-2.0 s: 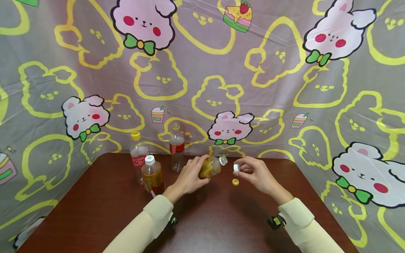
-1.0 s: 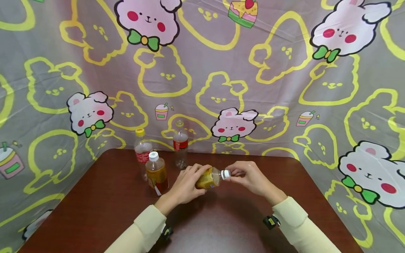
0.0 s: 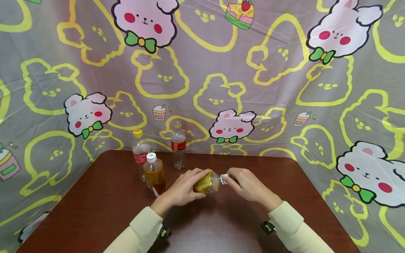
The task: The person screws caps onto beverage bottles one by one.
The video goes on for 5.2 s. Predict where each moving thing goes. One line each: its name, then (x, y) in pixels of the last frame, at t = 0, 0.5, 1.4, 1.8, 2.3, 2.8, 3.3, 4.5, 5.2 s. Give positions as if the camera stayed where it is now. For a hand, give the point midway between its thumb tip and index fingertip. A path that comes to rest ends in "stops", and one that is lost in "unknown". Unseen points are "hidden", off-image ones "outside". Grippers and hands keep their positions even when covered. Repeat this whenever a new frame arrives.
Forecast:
amber tea bottle with yellow label: (202, 183) (200, 184) (202, 183) (202, 184) (202, 185) (203, 185) (209, 185) (209, 150) (210, 145)
white bottle cap: (224, 179) (222, 179) (224, 179) (225, 180) (225, 181) (225, 180) hidden (214, 135) (212, 132)
left hand: (209, 183) (206, 184) (209, 184) (209, 184) (209, 185) (210, 184) (215, 184) (211, 148) (211, 144)
right hand: (224, 181) (221, 181) (221, 181) (223, 184) (221, 181) (223, 183) (232, 180) (235, 176) (231, 179)

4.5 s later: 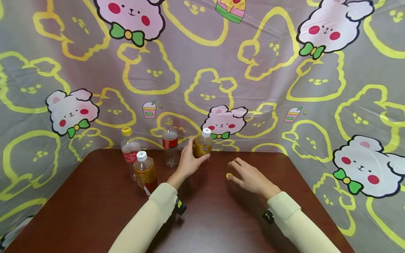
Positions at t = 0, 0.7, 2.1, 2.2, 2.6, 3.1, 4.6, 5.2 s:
yellow bottle cap: (229, 176) (229, 176) (231, 175) (231, 174) (231, 173) (232, 167) (221, 171) (220, 171)
clear cola bottle with red label: (170, 143) (170, 143) (170, 143) (170, 143) (171, 143) (183, 146) (192, 174) (191, 175)
left hand: (203, 145) (203, 141) (174, 140) (172, 141) (171, 139) (184, 144) (196, 175) (195, 175)

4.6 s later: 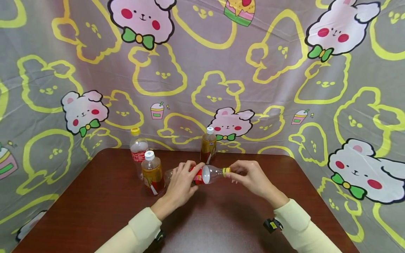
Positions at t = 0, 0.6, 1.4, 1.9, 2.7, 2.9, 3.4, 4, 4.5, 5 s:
yellow bottle cap: (227, 172) (226, 173) (228, 175) (225, 173) (227, 173) (227, 174) (228, 173) (228, 171) (216, 145) (194, 128)
clear cola bottle with red label: (197, 175) (197, 176) (199, 176) (197, 176) (198, 175) (198, 176) (199, 177) (200, 174) (199, 159) (191, 148)
left hand: (201, 175) (201, 176) (203, 176) (201, 177) (202, 177) (202, 177) (203, 177) (205, 174) (202, 158) (193, 146)

